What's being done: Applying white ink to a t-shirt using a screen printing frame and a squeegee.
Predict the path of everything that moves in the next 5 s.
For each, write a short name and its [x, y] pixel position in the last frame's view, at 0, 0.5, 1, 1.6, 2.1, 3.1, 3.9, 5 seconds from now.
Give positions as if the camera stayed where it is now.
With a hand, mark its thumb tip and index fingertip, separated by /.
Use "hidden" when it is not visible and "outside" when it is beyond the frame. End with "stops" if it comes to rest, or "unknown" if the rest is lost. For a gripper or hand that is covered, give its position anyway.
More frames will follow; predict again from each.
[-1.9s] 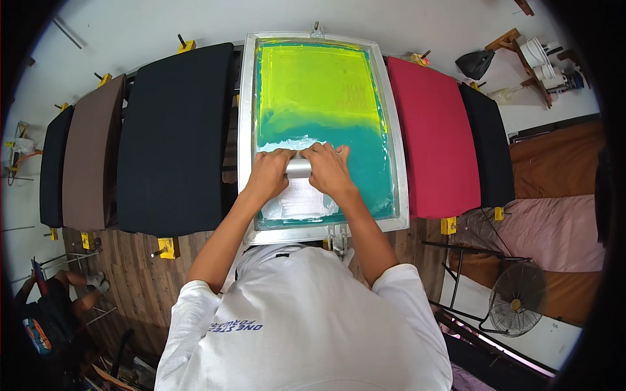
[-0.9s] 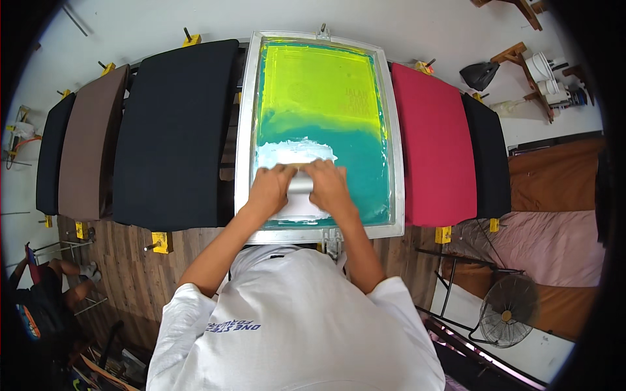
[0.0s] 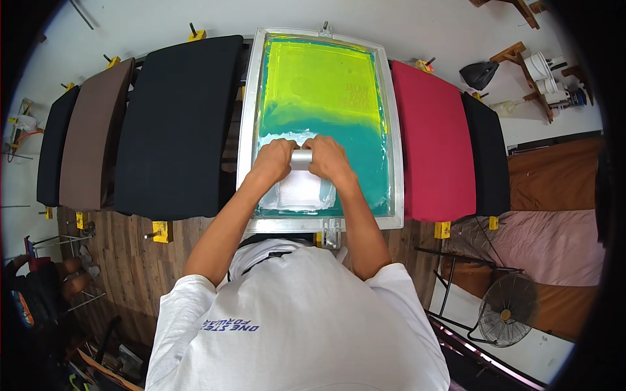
metal-handled squeegee: [301, 156] [304, 205] [299, 165] [296, 168] [294, 218] [298, 189] [296, 176] [298, 184]
left hand: [282, 163]/[294, 151] [286, 212]/[297, 197] [283, 171]/[294, 162] [279, 179]/[292, 165] [276, 232]/[291, 208] [276, 201]/[293, 179] [275, 193]/[292, 167] [277, 200]/[294, 177]
right hand: [314, 162]/[306, 151] [317, 217]/[309, 196] [315, 173]/[307, 164] [314, 177]/[303, 164] [311, 226]/[302, 210] [312, 199]/[303, 180] [312, 188]/[298, 169] [316, 197]/[301, 177]

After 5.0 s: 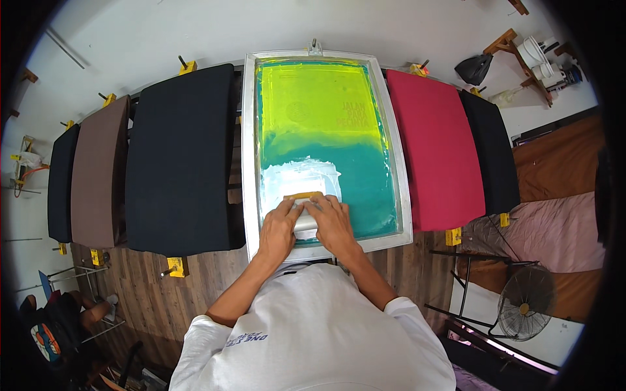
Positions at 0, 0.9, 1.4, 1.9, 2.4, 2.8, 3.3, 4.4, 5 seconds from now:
metal-handled squeegee: [305, 212] [307, 223] [307, 225] [308, 229] [309, 233] [309, 239] [310, 243] [314, 207] [312, 210]
left hand: [286, 230]/[300, 206] [287, 238]/[302, 214] [289, 240]/[302, 217] [290, 246]/[304, 221] [291, 252]/[304, 226] [291, 258]/[305, 230] [293, 261]/[305, 235] [295, 216]/[305, 205] [296, 221]/[304, 204]
right hand: [323, 223]/[307, 205] [325, 229]/[309, 213] [324, 233]/[309, 219] [325, 240]/[310, 223] [326, 243]/[311, 227] [327, 246]/[312, 230] [325, 250]/[312, 236] [330, 212]/[314, 200] [328, 219]/[314, 202]

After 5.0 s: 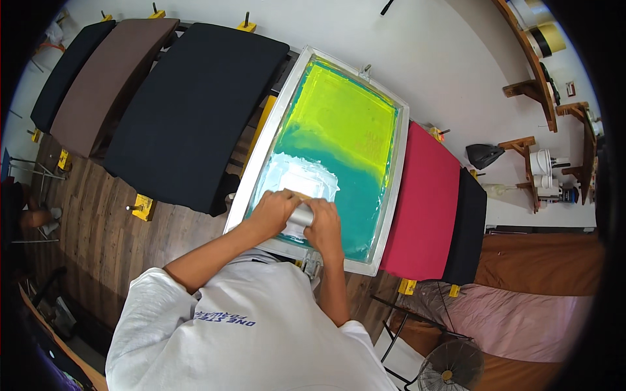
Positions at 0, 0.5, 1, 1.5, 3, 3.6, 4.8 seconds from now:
metal-handled squeegee: [301, 210] [307, 208] [289, 239] [296, 193] [290, 187] [292, 221] [292, 210]
left hand: [282, 213]/[297, 202] [286, 210]/[297, 204] [269, 247]/[290, 228] [276, 193]/[295, 182] [267, 190]/[288, 179] [272, 221]/[296, 209] [271, 212]/[294, 199]
right hand: [311, 224]/[306, 203] [318, 218]/[310, 202] [302, 254]/[295, 231] [308, 203]/[304, 186] [302, 200]/[297, 184] [306, 232]/[301, 216] [305, 228]/[298, 208]

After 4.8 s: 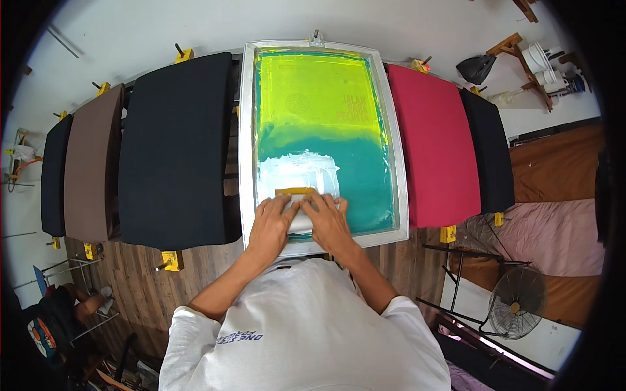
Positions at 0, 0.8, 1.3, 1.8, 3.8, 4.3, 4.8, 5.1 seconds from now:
metal-handled squeegee: [298, 209] [319, 216] [305, 197] [299, 188] [288, 193] [309, 199] [304, 221] [299, 188]
left hand: [280, 220]/[296, 198] [298, 218]/[314, 208] [285, 204]/[299, 193] [280, 196]/[292, 182] [270, 201]/[282, 185] [285, 212]/[302, 195] [282, 230]/[297, 212] [277, 196]/[293, 180]
right hand: [319, 220]/[303, 204] [334, 228]/[323, 208] [321, 204]/[309, 193] [315, 194]/[305, 183] [308, 194]/[294, 186] [325, 206]/[312, 193] [319, 227]/[307, 212] [317, 196]/[305, 181]

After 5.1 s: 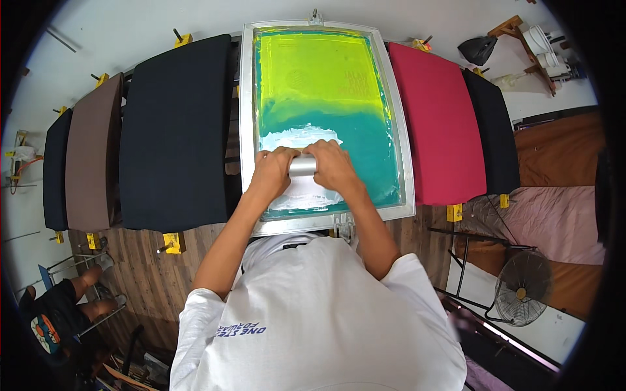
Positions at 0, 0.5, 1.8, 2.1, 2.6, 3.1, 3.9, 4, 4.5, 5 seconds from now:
metal-handled squeegee: [303, 163] [314, 212] [307, 142] [309, 155] [315, 165] [312, 203] [304, 143] [306, 146] [309, 162] [314, 185]
left hand: [281, 172]/[296, 155] [293, 221]/[303, 203] [287, 156]/[297, 147] [289, 170]/[299, 160] [294, 184]/[300, 174] [293, 211]/[307, 197] [285, 160]/[298, 151] [286, 162]/[299, 153] [289, 180]/[300, 170] [294, 200]/[305, 185]
right hand: [321, 171]/[309, 156] [329, 213]/[315, 200] [323, 158]/[311, 146] [326, 172]/[313, 159] [330, 183]/[318, 172] [326, 209]/[317, 197] [322, 161]/[311, 147] [322, 164]/[312, 151] [324, 182]/[314, 169] [328, 210]/[326, 178]

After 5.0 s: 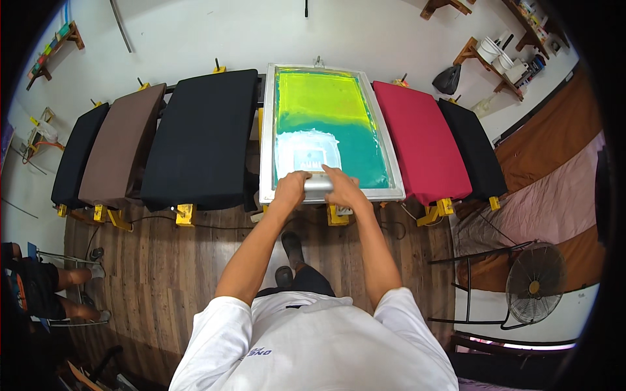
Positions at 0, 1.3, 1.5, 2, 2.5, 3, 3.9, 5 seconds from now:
metal-handled squeegee: [317, 184] [312, 193] stops
left hand: [300, 189]/[309, 176] [297, 201]/[306, 180] [297, 201]/[306, 178] [297, 202]/[306, 179] [298, 201]/[306, 178] [298, 208]/[306, 182] [142, 260]/[63, 148] unknown
right hand: [329, 195]/[326, 167] [345, 215]/[340, 227] stops

